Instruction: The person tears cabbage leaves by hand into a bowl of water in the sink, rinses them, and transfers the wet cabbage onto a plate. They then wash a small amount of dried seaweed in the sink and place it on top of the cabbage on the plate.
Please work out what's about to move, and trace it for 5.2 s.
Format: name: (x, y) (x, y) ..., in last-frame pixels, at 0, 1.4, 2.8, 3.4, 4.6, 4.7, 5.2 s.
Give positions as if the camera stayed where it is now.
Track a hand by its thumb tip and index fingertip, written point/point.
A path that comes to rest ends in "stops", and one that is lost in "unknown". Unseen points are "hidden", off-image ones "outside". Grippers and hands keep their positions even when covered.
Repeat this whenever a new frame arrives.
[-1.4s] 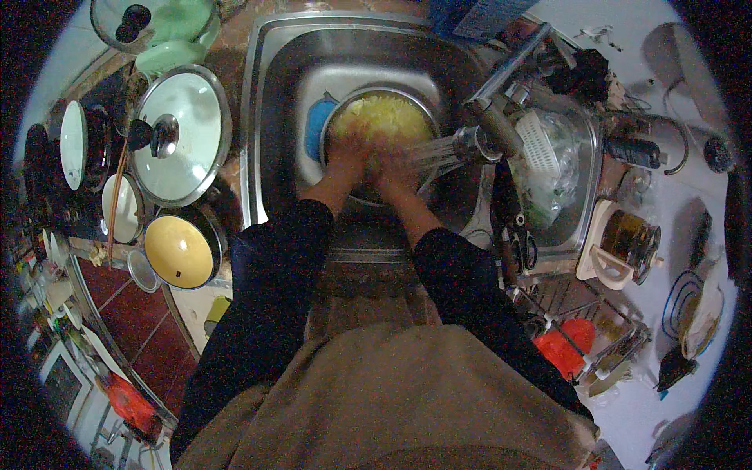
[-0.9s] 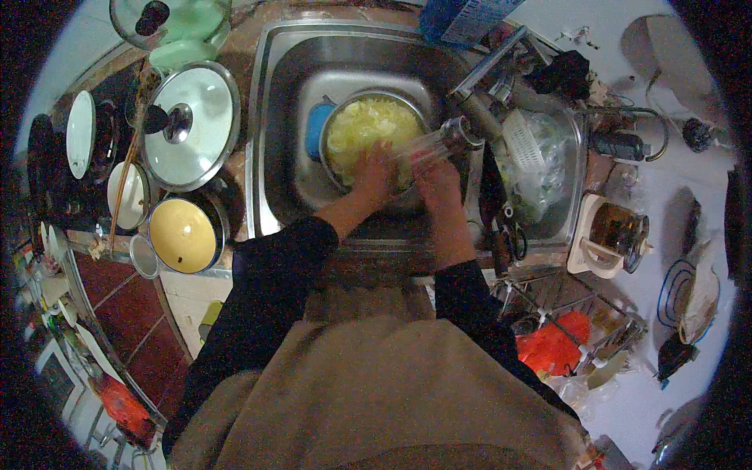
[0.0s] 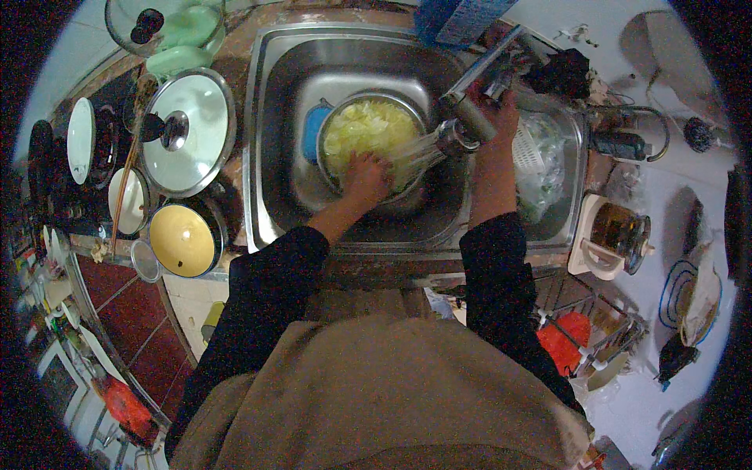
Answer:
white plate with floral pattern: (81, 141) (81, 141) (81, 141) (81, 141) (79, 142) (76, 141) (66, 134)
bunch of torn cabbage: (369, 137) (380, 134) (352, 145) stops
left hand: (389, 179)/(387, 165) (378, 140)/(377, 122) (384, 165)/(383, 144) (393, 178)/(400, 147) (97, 136)/(98, 135) (90, 139)/(90, 138) (84, 198)/(81, 197)
right hand: (513, 93)/(492, 82) (384, 141)/(393, 119) (378, 150)/(381, 128) (386, 160)/(390, 132) (394, 177)/(396, 170) (390, 177)/(392, 171) (286, 184)/(281, 167)

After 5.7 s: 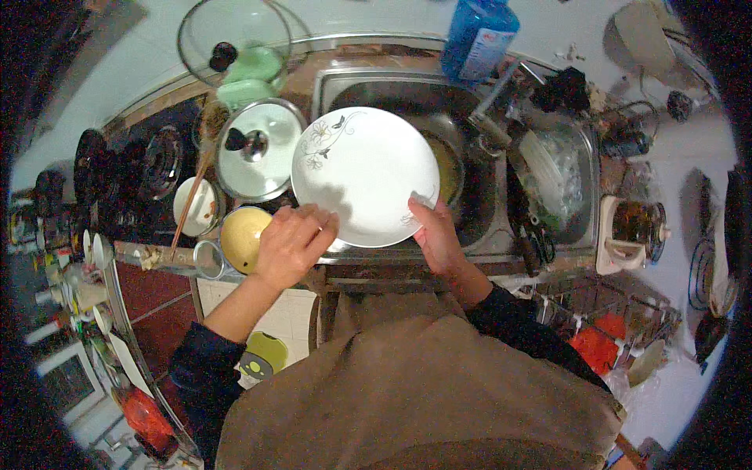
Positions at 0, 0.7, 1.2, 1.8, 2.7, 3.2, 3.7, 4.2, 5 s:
white plate with floral pattern: (365, 176) (367, 195) (399, 182) (396, 208) (315, 233) (311, 243) (323, 237) (326, 237) (342, 219)
bunch of torn cabbage: (445, 168) (445, 168) (445, 168) (445, 168) (445, 168) (411, 172) stops
left hand: (317, 231)/(329, 213) (343, 209)/(346, 204) (431, 199)/(433, 192) (392, 238)/(399, 222) (279, 271)/(279, 254) (280, 280)/(274, 269) (295, 276)/(285, 269) (299, 274)/(292, 266) (323, 244)/(316, 231)
right hand: (413, 199)/(408, 178) (410, 204)/(400, 203) (435, 224)/(451, 206) (437, 275)/(456, 250) (420, 207)/(435, 185) (405, 205)/(395, 157) (415, 184)/(409, 161) (413, 196)/(400, 153) (421, 170)/(427, 147)

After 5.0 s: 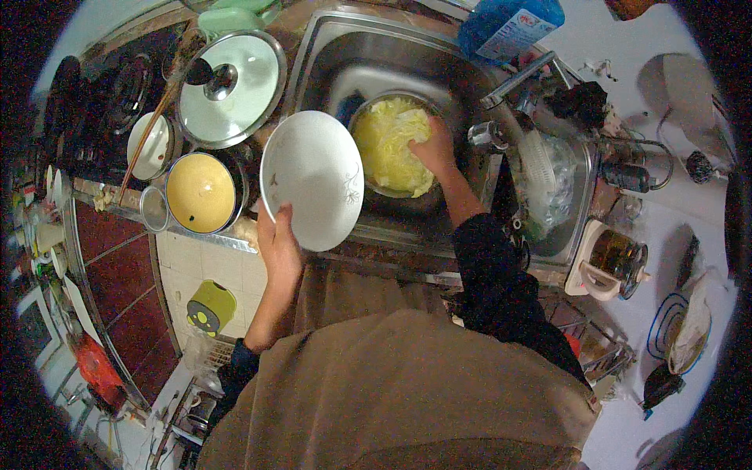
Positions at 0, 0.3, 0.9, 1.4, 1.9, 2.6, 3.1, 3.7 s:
white plate with floral pattern: (311, 180) (326, 170) (348, 165) (342, 160) (331, 170) (325, 168) (328, 168) (341, 168)
bunch of torn cabbage: (396, 146) (403, 146) (368, 147) (333, 164) (323, 172) (318, 166) (321, 167) (330, 170)
left hand: (284, 206)/(279, 189) (300, 181)/(295, 171) (312, 166)/(325, 173) (286, 176)/(317, 171) (270, 192)/(296, 187) (261, 191)/(285, 184) (274, 183)/(300, 180) (284, 184)/(315, 180)
right hand: (410, 141)/(422, 118) (418, 140)/(435, 118) (365, 165)/(371, 119) (369, 171)/(371, 130) (397, 137)/(413, 108) (407, 148)/(409, 129) (415, 142)/(424, 116) (353, 202)/(350, 159)

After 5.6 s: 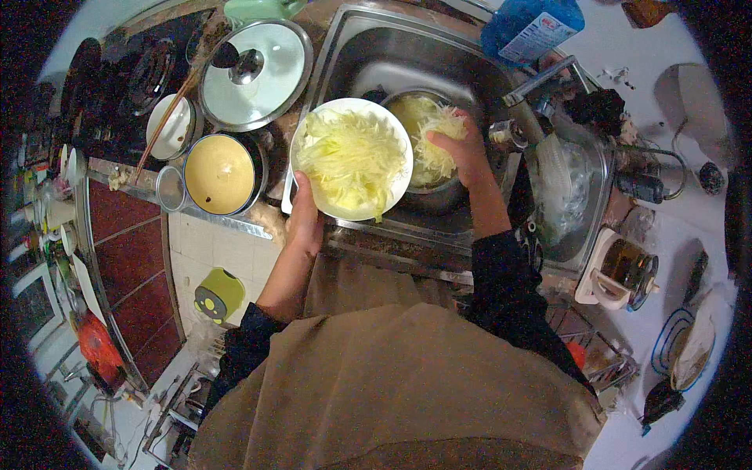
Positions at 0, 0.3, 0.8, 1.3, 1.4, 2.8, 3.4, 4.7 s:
white plate with floral pattern: (351, 159) (359, 155) (374, 153) (357, 155) (356, 156) (340, 166) (333, 167) (354, 159)
bunch of torn cabbage: (349, 159) (355, 155) (359, 149) (357, 155) (356, 156) (341, 164) (333, 165) (353, 158)
left hand: (296, 172)/(322, 168) (306, 164)/(333, 167) (318, 163)/(348, 163) (300, 168)/(325, 164) (295, 171)/(320, 167) (273, 185)/(296, 177) (264, 188)/(290, 178) (291, 171)/(316, 169)
right hand: (430, 134)/(444, 114) (400, 142)/(410, 104) (355, 181)/(346, 134) (451, 132)/(450, 127) (446, 128)/(446, 123) (419, 154)/(419, 138) (416, 167)/(414, 146) (433, 152)/(437, 128)

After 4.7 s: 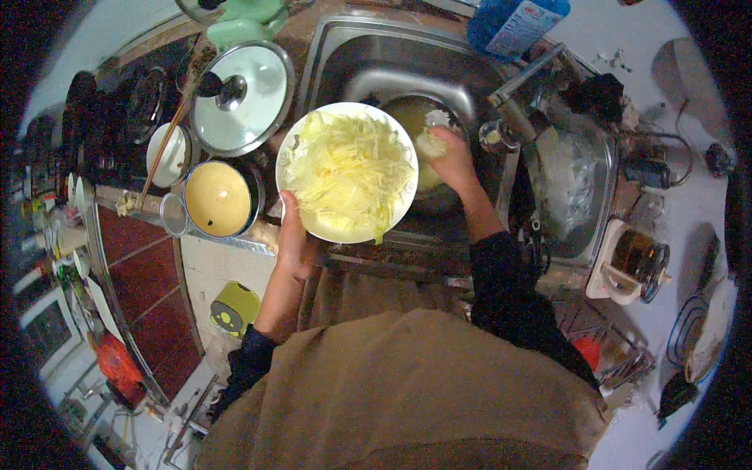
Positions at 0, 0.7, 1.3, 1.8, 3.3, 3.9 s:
white plate with floral pattern: (347, 173) (360, 163) (361, 153) (367, 152) (327, 184) (312, 193)
bunch of torn cabbage: (345, 172) (350, 163) (349, 151) (352, 151) (327, 184) (311, 194)
left hand: (284, 191)/(311, 185) (303, 181)/(332, 176) (307, 173)/(335, 162) (309, 172)/(337, 160) (278, 212)/(296, 199) (263, 229)/(283, 216)
right hand: (429, 157)/(430, 132) (388, 182)/(367, 149) (361, 196)/(346, 142) (368, 173)/(361, 130) (411, 133)/(416, 118) (410, 157)/(406, 143)

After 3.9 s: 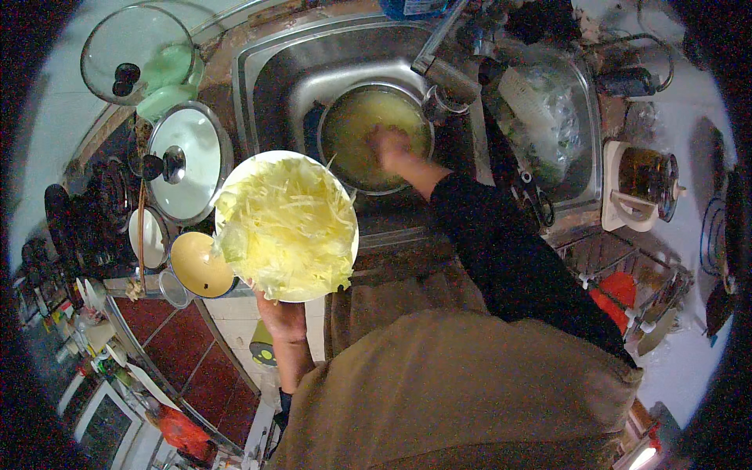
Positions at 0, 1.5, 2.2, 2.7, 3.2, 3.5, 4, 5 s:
white plate with floral pattern: (287, 226) (283, 216) (305, 201) (314, 190) (318, 183) (306, 181) (282, 180) (281, 177)
bunch of torn cabbage: (287, 227) (282, 215) (309, 203) (302, 200) (311, 191) (293, 188) (272, 182) (276, 174)
left hand: (254, 277)/(269, 257) (245, 267)/(264, 244) (255, 243)/(278, 221) (257, 230)/(286, 208) (258, 225)/(285, 201) (255, 229)/(279, 202) (233, 233)/(253, 207) (237, 223)/(249, 208)
right hand: (378, 149)/(369, 136) (410, 131)/(411, 119) (335, 126)/(334, 106) (308, 161)/(290, 139) (343, 133)/(320, 118) (299, 194)/(292, 141) (284, 184)/(284, 135) (286, 188)/(293, 138)

